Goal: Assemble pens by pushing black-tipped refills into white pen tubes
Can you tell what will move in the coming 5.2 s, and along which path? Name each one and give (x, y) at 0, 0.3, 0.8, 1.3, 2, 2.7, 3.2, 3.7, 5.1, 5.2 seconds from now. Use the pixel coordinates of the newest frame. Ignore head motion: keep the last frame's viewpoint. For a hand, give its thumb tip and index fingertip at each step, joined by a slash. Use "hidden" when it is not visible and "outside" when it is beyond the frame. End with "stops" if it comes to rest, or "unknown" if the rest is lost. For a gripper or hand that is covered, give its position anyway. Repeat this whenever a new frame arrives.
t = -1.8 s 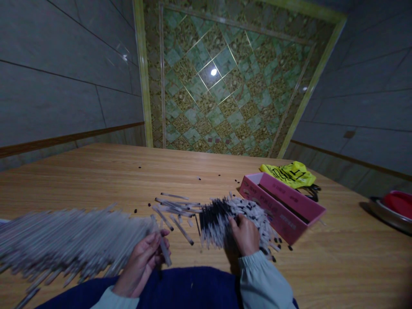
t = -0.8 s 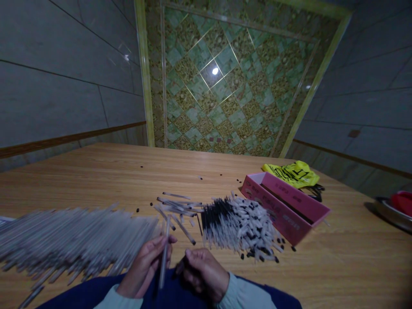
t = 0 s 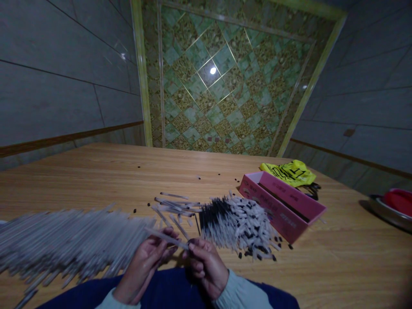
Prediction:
translucent white pen tube: (167, 239) (168, 241) (165, 247) (164, 244) (165, 247) (163, 246) (126, 226) hidden hidden hidden
translucent white pen tube: (181, 228) (181, 228) (181, 228) (181, 228) (181, 228) (181, 228) (181, 228) (181, 228) (175, 238) (174, 241)
thin black-tipped refill: hidden hidden hidden hidden hidden hidden (193, 253) (229, 203) hidden hidden
left hand: (171, 242)/(173, 235) (170, 241)/(173, 237) (172, 246)/(171, 246) (170, 242)/(169, 241) (170, 244)/(169, 244) (168, 245)/(168, 244) (131, 229)/(127, 224) (123, 238)/(124, 227) (168, 242)/(175, 234) (169, 242)/(175, 232)
right hand: (191, 245)/(191, 248) (185, 255)/(187, 258) (180, 269)/(175, 286) (174, 264)/(178, 274) (172, 269)/(179, 285) (172, 270)/(178, 290) (186, 252)/(190, 264) (230, 206)/(228, 206) (176, 252)/(180, 261) (173, 262)/(175, 267)

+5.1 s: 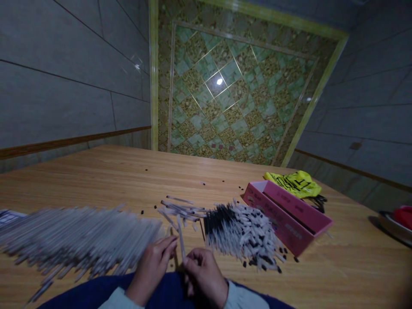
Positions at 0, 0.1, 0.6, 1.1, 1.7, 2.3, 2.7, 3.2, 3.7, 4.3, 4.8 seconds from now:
translucent white pen tube: (182, 240) (181, 243) (176, 261) (173, 241) (173, 244) (172, 248) (174, 250) (172, 248) (177, 264) (175, 254) (174, 247)
left hand: (174, 244)/(181, 238) (175, 244)/(180, 235) (174, 250)/(182, 242) (181, 248)/(180, 247) (178, 245)/(178, 250) (177, 248)/(176, 250) (179, 247)/(178, 250) (175, 243)/(173, 248) (179, 259)/(183, 263) (175, 250)/(179, 249) (175, 245)/(174, 244)
right hand: (182, 255)/(185, 265) (180, 264)/(180, 270) (179, 271)/(175, 293) (188, 262)/(181, 275) (185, 262)/(182, 288) (186, 265)/(176, 292) (176, 278)/(185, 293) (176, 281)/(178, 306) (204, 243)/(204, 250) (201, 245)/(198, 253) (197, 249)/(195, 265)

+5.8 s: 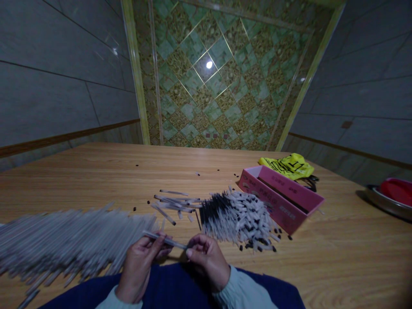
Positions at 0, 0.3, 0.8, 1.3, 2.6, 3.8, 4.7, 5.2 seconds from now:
translucent white pen tube: (165, 240) (165, 239) (165, 240) (166, 241) (117, 226) hidden hidden hidden
translucent white pen tube: (165, 214) (165, 214) (165, 214) (165, 214) (165, 214) (165, 214) (163, 215) (163, 235)
thin black-tipped refill: hidden hidden hidden hidden (168, 284) (234, 194) hidden hidden
left hand: (166, 236)/(166, 235) (166, 236)/(166, 235) (167, 236)/(166, 236) (168, 237)/(167, 236) (125, 225)/(120, 220) (159, 235)/(159, 231) (164, 238)/(168, 238) (170, 233)/(175, 229)
right hand: (186, 251)/(190, 250) (184, 255)/(188, 251) (190, 241)/(186, 257) (183, 255)/(188, 253) (182, 305)/(180, 308) (237, 196)/(238, 195) (177, 223)/(176, 221) (170, 261)/(176, 257)

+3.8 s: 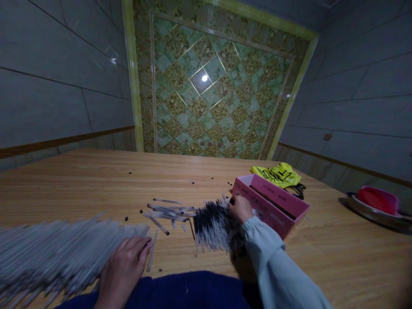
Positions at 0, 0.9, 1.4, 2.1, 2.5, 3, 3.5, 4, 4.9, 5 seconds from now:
translucent white pen tube: (158, 224) (157, 224) (157, 244) (169, 254) (166, 250) (156, 250) stops
left hand: (151, 246)/(152, 241) (156, 249)/(161, 249) (164, 243)/(168, 239) (162, 261)/(169, 256) (161, 257)/(166, 253) (158, 242)/(159, 241) (156, 240)/(154, 237) (158, 242)/(156, 243) stops
right hand: (231, 204)/(231, 203) (170, 232)/(169, 230) (163, 272)/(168, 269) (183, 247)/(185, 250) (201, 226)/(201, 226) (233, 208)/(236, 205) (175, 257)/(174, 272) stops

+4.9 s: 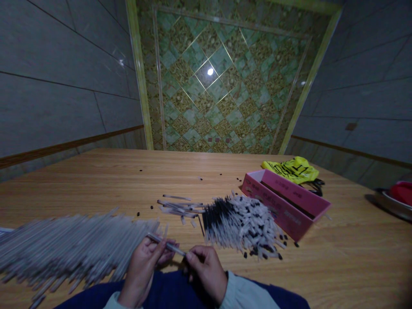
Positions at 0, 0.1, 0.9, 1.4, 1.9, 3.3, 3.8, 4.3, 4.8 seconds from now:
translucent white pen tube: (167, 245) (167, 245) (167, 245) (166, 244) (167, 244) (158, 247) (129, 231) hidden hidden
thin black-tipped refill: hidden hidden hidden hidden hidden (177, 270) (180, 244) (215, 224) hidden
left hand: (169, 240)/(165, 241) (170, 239)/(166, 241) (170, 240)/(167, 240) (169, 240)/(166, 242) (169, 239)/(166, 240) (153, 234)/(152, 232) (131, 234)/(129, 230) (166, 242)/(168, 236) (170, 250)/(174, 247)
right hand: (186, 253)/(184, 266) (185, 255)/(184, 267) (186, 259)/(186, 265) (185, 258)/(186, 257) (189, 253)/(188, 266) (189, 283)/(186, 284) (192, 263)/(192, 267) (219, 222)/(222, 227) (221, 215)/(219, 211)

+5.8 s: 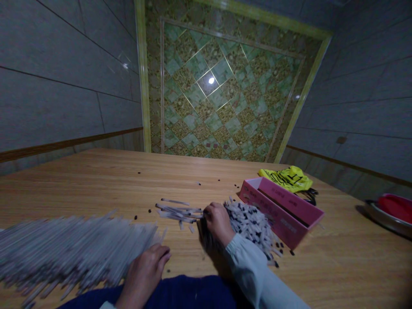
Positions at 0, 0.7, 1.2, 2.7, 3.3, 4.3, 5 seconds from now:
translucent white pen tube: hidden (176, 222) (169, 248) (159, 247) (162, 246) (166, 250) (166, 249)
left hand: (167, 254)/(172, 255) (167, 254)/(172, 254) (173, 249)/(176, 244) (159, 254)/(166, 246) (159, 239)/(157, 237) (167, 242)/(161, 241) (167, 244)/(161, 243)
right hand: (209, 214)/(207, 214) (190, 230)/(192, 228) (183, 270)/(181, 265) (207, 234)/(205, 238) (195, 252)/(198, 257) (189, 257)/(188, 268) (191, 251)/(188, 275)

